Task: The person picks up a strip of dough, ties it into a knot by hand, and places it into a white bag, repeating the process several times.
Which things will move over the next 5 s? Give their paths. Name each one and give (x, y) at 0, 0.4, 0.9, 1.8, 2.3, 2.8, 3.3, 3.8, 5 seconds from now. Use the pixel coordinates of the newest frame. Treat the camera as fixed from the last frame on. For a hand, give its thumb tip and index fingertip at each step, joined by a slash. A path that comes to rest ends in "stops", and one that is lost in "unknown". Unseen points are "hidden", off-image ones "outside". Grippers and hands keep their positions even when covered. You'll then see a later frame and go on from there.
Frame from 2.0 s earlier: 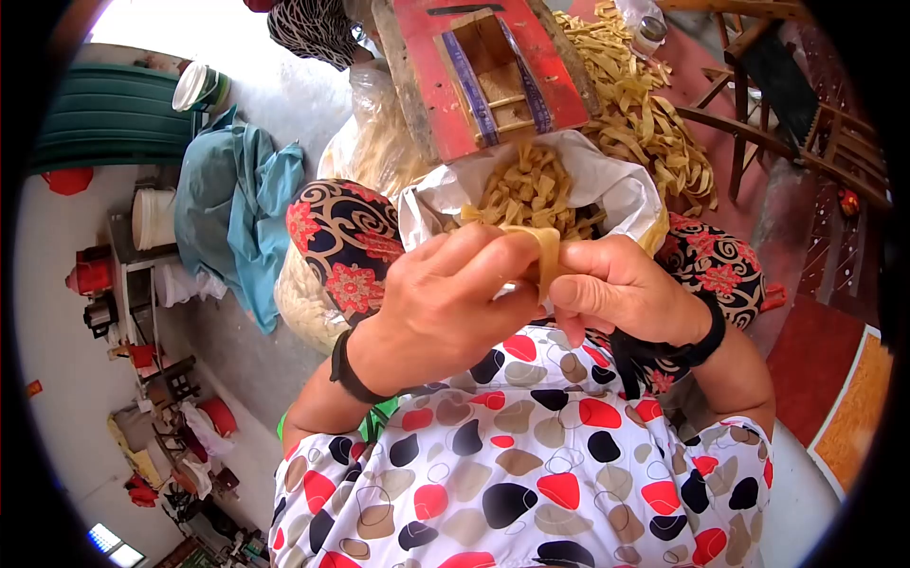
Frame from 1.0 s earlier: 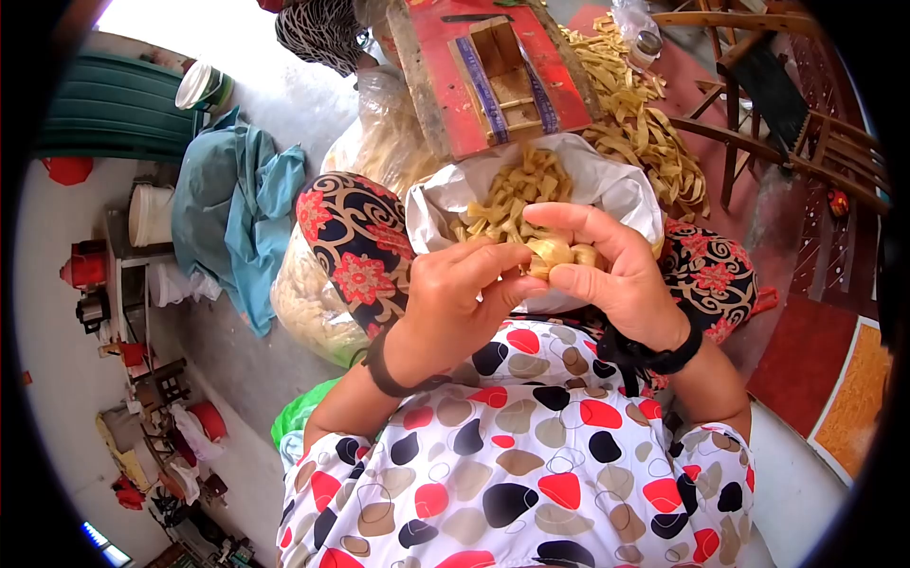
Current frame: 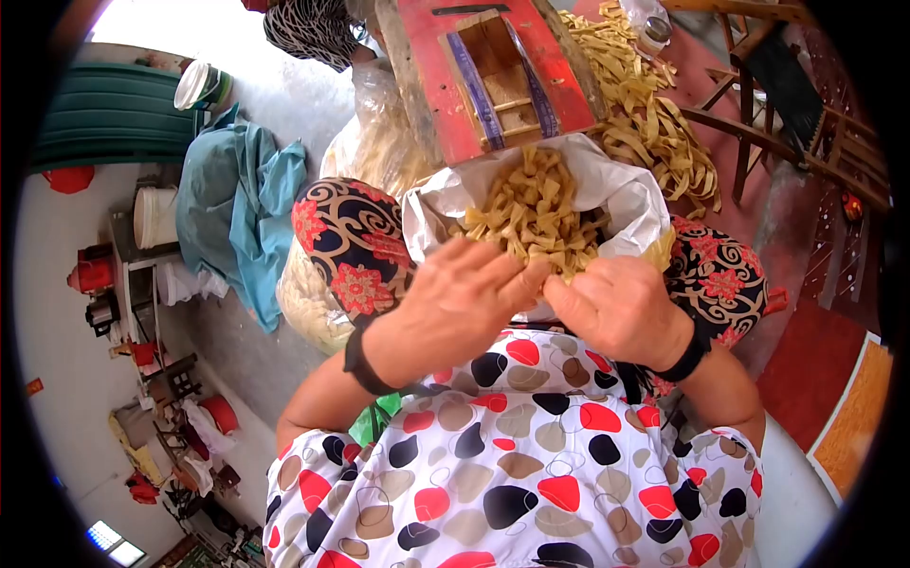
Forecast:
long yellow dough strip: (547, 281) (541, 222) (546, 72) (487, 288) (543, 302) (553, 331) (549, 302) (527, 302) (536, 141)
left hand: (521, 300)/(530, 274) (497, 233)/(501, 226) (446, 93)/(441, 87) (272, 384)/(379, 392) (508, 345)/(520, 335) (525, 301)/(522, 294) (532, 317)/(523, 301) (467, 286)/(469, 294) (485, 154)/(490, 147)
right hand: (569, 299)/(559, 285) (583, 221)/(580, 212) (582, 81)/(574, 76) (620, 200)/(597, 162) (536, 341)/(530, 350) (582, 334)/(557, 324) (551, 319)/(530, 273) (587, 305)/(569, 253) (593, 140)/(588, 134)

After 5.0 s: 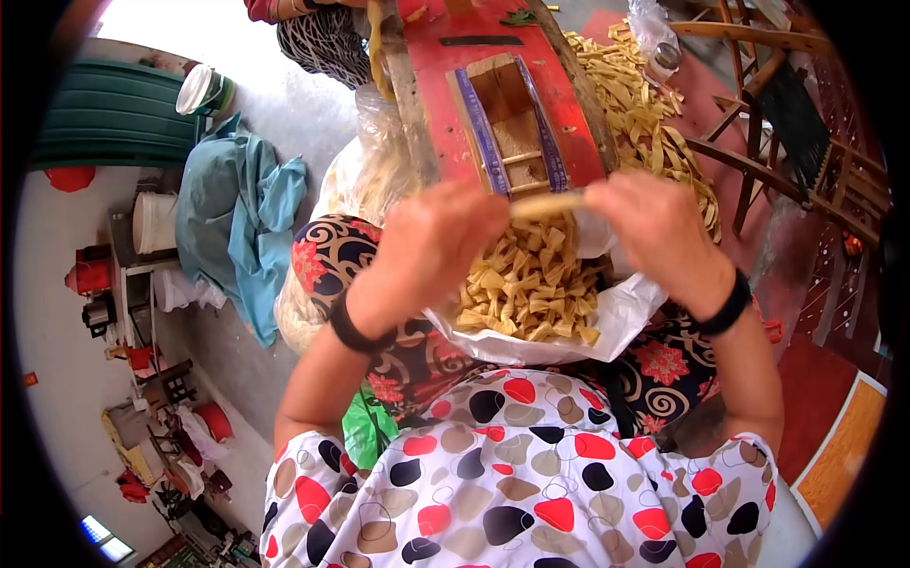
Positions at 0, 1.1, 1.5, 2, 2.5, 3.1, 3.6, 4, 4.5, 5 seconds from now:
long yellow dough strip: (545, 206) (542, 343) (442, 413) (552, 365) (568, 355) (551, 365) (530, 350) (557, 350) (558, 295) (545, 118)
left hand: (492, 217)/(498, 209) (518, 352)/(514, 372) (384, 539)/(415, 516) (530, 399)/(533, 400) (505, 357)/(511, 355) (537, 380)/(527, 374) (479, 335)/(477, 340) (527, 361)/(547, 335) (505, 303)/(511, 288) (464, 126)/(455, 124)
right hand: (603, 206)/(598, 200) (602, 303)/(569, 281) (537, 407)/(508, 386) (553, 394)/(531, 386) (587, 365)/(567, 350) (560, 367)/(545, 321) (583, 360)/(588, 352) (575, 366)/(571, 355) (611, 298)/(600, 282) (582, 127)/(572, 115)

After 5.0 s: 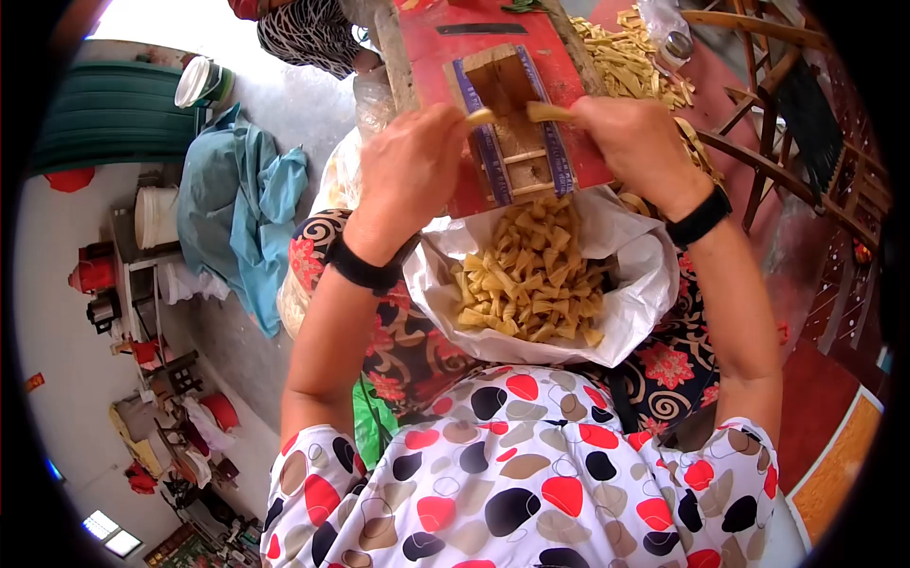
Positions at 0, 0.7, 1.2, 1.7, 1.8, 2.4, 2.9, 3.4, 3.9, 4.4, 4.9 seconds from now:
long yellow dough strip: (552, 112) (564, 319) (522, 413) (552, 376) (559, 398) (558, 368) (548, 393) (543, 346) (552, 375) (556, 209) (551, 114)
left hand: (463, 122)/(455, 119) (546, 342)/(536, 362) (509, 514)/(520, 468) (531, 413)/(527, 415) (531, 391)/(522, 393) (537, 385)/(529, 383) (492, 377)/(493, 392) (441, 308)/(472, 325) (515, 379)/(512, 373) (505, 216)/(516, 191) (463, 128)/(460, 117)
right hand: (592, 122)/(581, 110) (600, 296)/(588, 276) (541, 450)/(512, 426) (566, 399)/(543, 402) (574, 404)/(550, 401) (566, 370)/(556, 336) (598, 397)/(589, 334) (600, 365)/(597, 351) (584, 380)/(589, 379) (605, 203)/(601, 203) (590, 119)/(591, 112)

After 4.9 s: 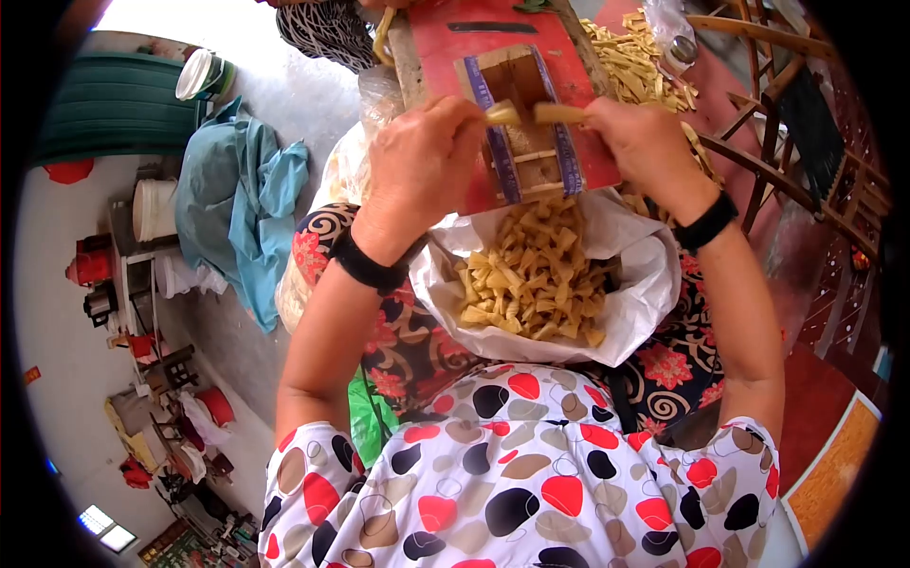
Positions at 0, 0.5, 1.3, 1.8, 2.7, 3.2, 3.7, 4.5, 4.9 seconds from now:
long yellow dough strip: (560, 114) (544, 300) (556, 373) (577, 402) (556, 345) (545, 334) (560, 375) (629, 111) (631, 214)
left hand: (474, 125)/(471, 113) (524, 278)/(542, 262) (537, 412)/(532, 411) (545, 380)/(547, 374) (520, 324)/(516, 328) (464, 281)/(481, 279) (505, 381)/(518, 366) (438, 169)/(440, 167) (537, 268)/(544, 259)
right hand: (599, 121)/(599, 113) (592, 274)/(579, 260) (560, 426)/(539, 397) (602, 405)/(589, 402) (589, 355)/(585, 306) (603, 347)/(608, 352) (591, 382)/(596, 378) (646, 125)/(643, 121) (629, 243)/(626, 230)

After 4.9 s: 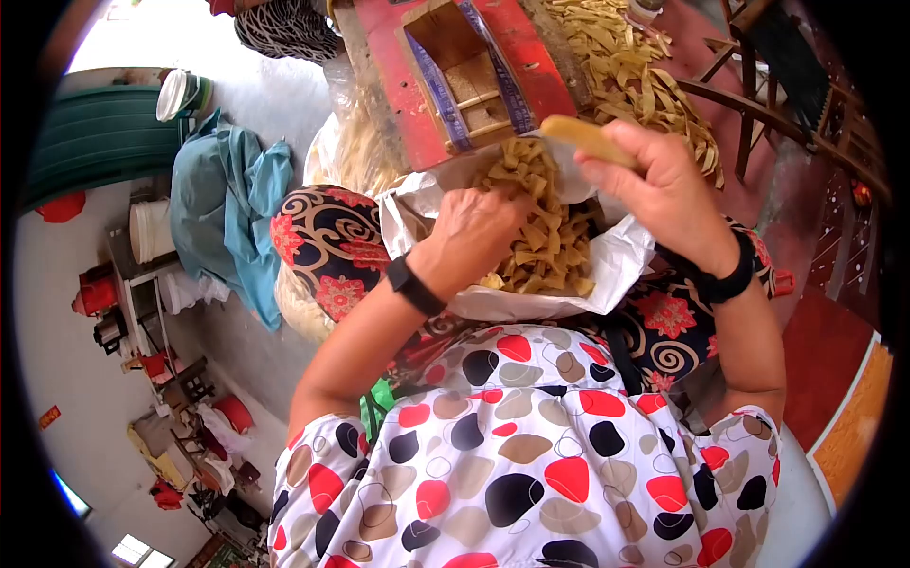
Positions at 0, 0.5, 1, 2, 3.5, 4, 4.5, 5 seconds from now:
long yellow dough strip: (583, 136) (552, 221) (522, 279) (510, 332) (582, 296) (532, 382) (468, 334) (536, 331)
short yellow dough piece: hidden (515, 242) (486, 300) hidden hidden hidden hidden hidden
left hand: (509, 217)/(515, 208) (509, 255)/(501, 255) (511, 305)/(498, 279) (490, 309)/(497, 292) (404, 246)/(440, 239) (518, 397)/(522, 398) (448, 441)/(465, 415) (509, 360)/(516, 353)
right hand: (586, 166)/(583, 155) (548, 247)/(534, 243) (520, 290)/(507, 293) (504, 330)/(497, 323) (599, 277)/(590, 228) (563, 349)/(524, 321) (504, 380)/(485, 352) (530, 341)/(528, 362)

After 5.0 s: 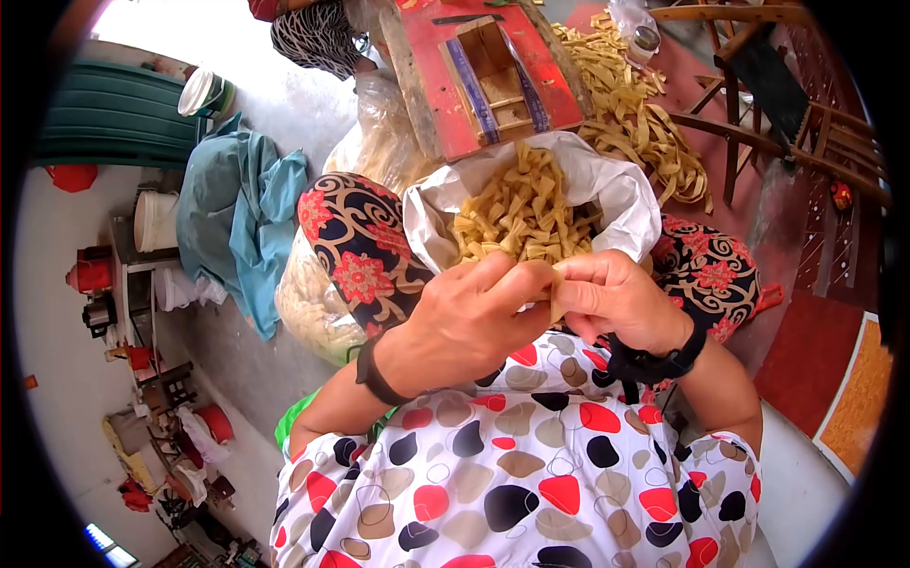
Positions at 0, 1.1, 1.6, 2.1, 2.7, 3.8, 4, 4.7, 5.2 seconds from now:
long yellow dough strip: (556, 284) (562, 265) (542, 260) (567, 255) (527, 84) (561, 221) (460, 282) (562, 249) (561, 256)
left hand: (529, 320)/(537, 309) (548, 283)/(536, 273) (493, 239)/(494, 256) (539, 263)/(556, 235) (476, 97)/(483, 98) (465, 279)/(467, 296) (382, 384)/(403, 343) (529, 302)/(538, 297) (502, 282)/(512, 270)
right hand: (553, 285)/(550, 312) (562, 271)/(545, 232) (594, 268)/(599, 268) (599, 260)/(588, 239) (583, 78)/(579, 74) (643, 143)/(623, 104) (572, 239)/(537, 205) (561, 259)/(549, 282) (566, 254)/(562, 245)

